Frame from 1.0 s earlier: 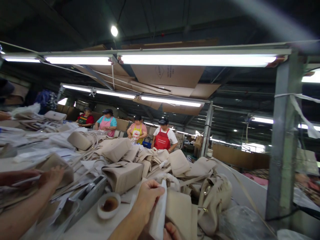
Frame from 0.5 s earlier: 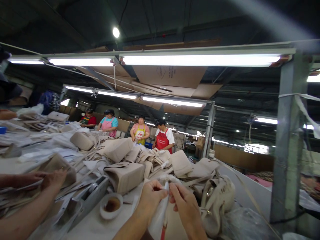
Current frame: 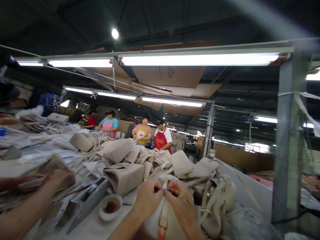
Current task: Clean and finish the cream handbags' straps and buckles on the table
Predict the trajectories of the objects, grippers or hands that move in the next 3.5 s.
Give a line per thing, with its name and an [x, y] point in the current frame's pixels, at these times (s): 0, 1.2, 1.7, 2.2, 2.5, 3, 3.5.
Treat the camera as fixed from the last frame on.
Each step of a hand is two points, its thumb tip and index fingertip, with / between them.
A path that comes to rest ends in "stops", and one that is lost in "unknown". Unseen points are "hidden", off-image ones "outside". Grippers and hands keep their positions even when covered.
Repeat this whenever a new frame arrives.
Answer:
white tissue wrapping sheet: [158, 207] hidden [160, 209] [161, 194] [163, 194] [162, 196] [162, 204]
small piece of clear tape: hidden outside outside outside [164, 191] [164, 195] hidden
right hand: [165, 191]/[168, 190] outside outside unknown

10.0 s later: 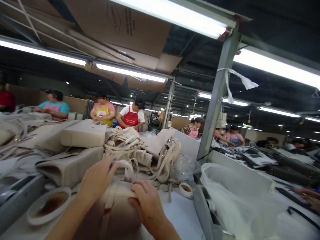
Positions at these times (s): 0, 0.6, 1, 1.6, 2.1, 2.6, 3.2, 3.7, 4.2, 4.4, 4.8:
cream handbag with buckle: [118, 210] [115, 215] [116, 210] [97, 236] [98, 233] [108, 229] stops
cream leather tag with thin strap: hidden outside [168, 171] [130, 199] [122, 196] [127, 186] [120, 182] [130, 182] [118, 190] [119, 189] [120, 187]
red protective buckle film: [106, 217] [112, 214] [104, 226] [99, 232] [99, 230] [112, 225] stops
left hand: [117, 163]/[116, 160] [116, 164]/[114, 164] [118, 163]/[118, 168] [116, 166]/[115, 170] [111, 161]/[112, 166] [122, 153]/[126, 157] [119, 182]/[109, 178] [130, 187]/[126, 176] [118, 200]/[116, 196] [118, 202]/[116, 196] [117, 199]/[117, 200]
right hand: [129, 201]/[127, 193] outside [167, 159]/[169, 162] [114, 178]/[113, 176] [115, 174]/[116, 164] [117, 171]/[120, 175] [122, 200]/[120, 197] [121, 200]/[118, 189] [119, 194]/[123, 176] [119, 197]/[121, 177] [122, 202]/[125, 192]

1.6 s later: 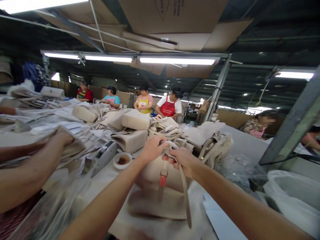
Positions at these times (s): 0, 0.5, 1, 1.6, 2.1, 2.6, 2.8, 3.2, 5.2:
cream handbag with buckle: [160, 183] [159, 182] [170, 181] [170, 181] [170, 181] [170, 181] [170, 181] [170, 181] [168, 174]
cream leather tag with thin strap: [181, 170] [172, 166] [177, 160] [171, 155] [180, 157] [169, 160] [170, 160] [171, 158] hidden
red protective buckle film: [162, 181] [161, 180] [169, 181] [169, 181] [169, 181] [169, 181] [169, 181] [169, 181] hidden
left hand: [167, 143]/[166, 146] [162, 139]/[163, 143] [173, 133]/[176, 137] [172, 155]/[163, 150] [184, 160]/[179, 151] [173, 167]/[169, 164] [171, 168]/[169, 164] [170, 167]/[170, 167] [163, 160]/[162, 166]
right hand: [166, 151]/[166, 150] [166, 149]/[167, 142] [169, 147]/[170, 151] [175, 168]/[172, 166] [176, 167]/[172, 160] [172, 163]/[172, 152] [173, 165]/[171, 153] [178, 168]/[177, 163] unknown

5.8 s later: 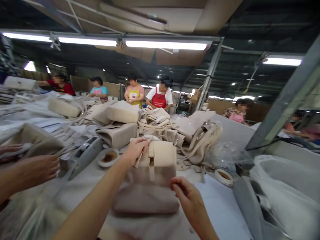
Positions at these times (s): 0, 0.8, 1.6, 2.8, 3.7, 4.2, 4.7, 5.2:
cream handbag with buckle: [150, 175] [146, 157] [150, 159] [155, 166] [151, 175] [151, 175] [146, 178] [141, 177]
white tissue wrapping sheet: [220, 208] [220, 208] [220, 208] [220, 208] [220, 208] [216, 206] [194, 192] [174, 198]
cream leather tag with thin strap: [139, 157] hidden [144, 147] hidden hidden hidden hidden hidden
left hand: [151, 145]/[148, 148] [141, 145]/[145, 140] [151, 164]/[150, 167] [158, 147]/[154, 151] [165, 169]/[167, 173] [166, 170]/[167, 176] [170, 176]/[172, 179] [167, 172]/[167, 179]
right hand: [169, 185]/[167, 187] [152, 155]/[150, 158] [152, 159]/[149, 166] [150, 163]/[146, 164] [212, 166]/[214, 166] [219, 223]/[214, 220] [198, 191]/[195, 187] [192, 185]/[189, 181]

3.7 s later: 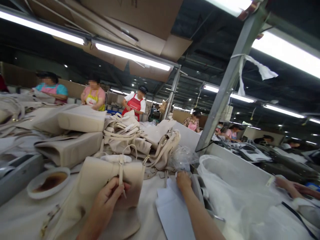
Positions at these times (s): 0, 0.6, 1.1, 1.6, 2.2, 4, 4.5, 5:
cream handbag with buckle: [107, 197] [104, 197] [87, 208] [76, 213] [77, 217] outside stops
white tissue wrapping sheet: [174, 210] [174, 213] [150, 206] [126, 222] outside [97, 216] [98, 212] [93, 217]
left hand: [126, 186]/[128, 190] [127, 187]/[129, 193] [129, 194]/[132, 196] [127, 190]/[126, 197] [127, 184]/[125, 192] [104, 197]/[101, 205] [104, 201]/[99, 216] [88, 189]/[83, 194]
right hand: [174, 172]/[175, 172] [178, 229]/[175, 227] [158, 202]/[157, 198] [153, 197]/[152, 192] [175, 199]/[178, 194] unknown

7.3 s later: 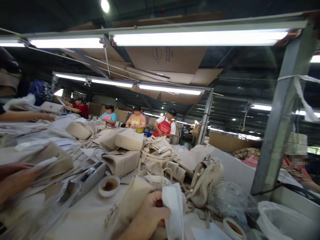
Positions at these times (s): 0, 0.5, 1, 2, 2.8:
white tissue wrapping sheet: [173, 210] [163, 211] [154, 211] [148, 227] [152, 210]
left hand: [173, 215]/[172, 205] [162, 182]/[169, 199] [160, 201]/[158, 198] [154, 193]/[154, 201] [156, 197]/[157, 206]

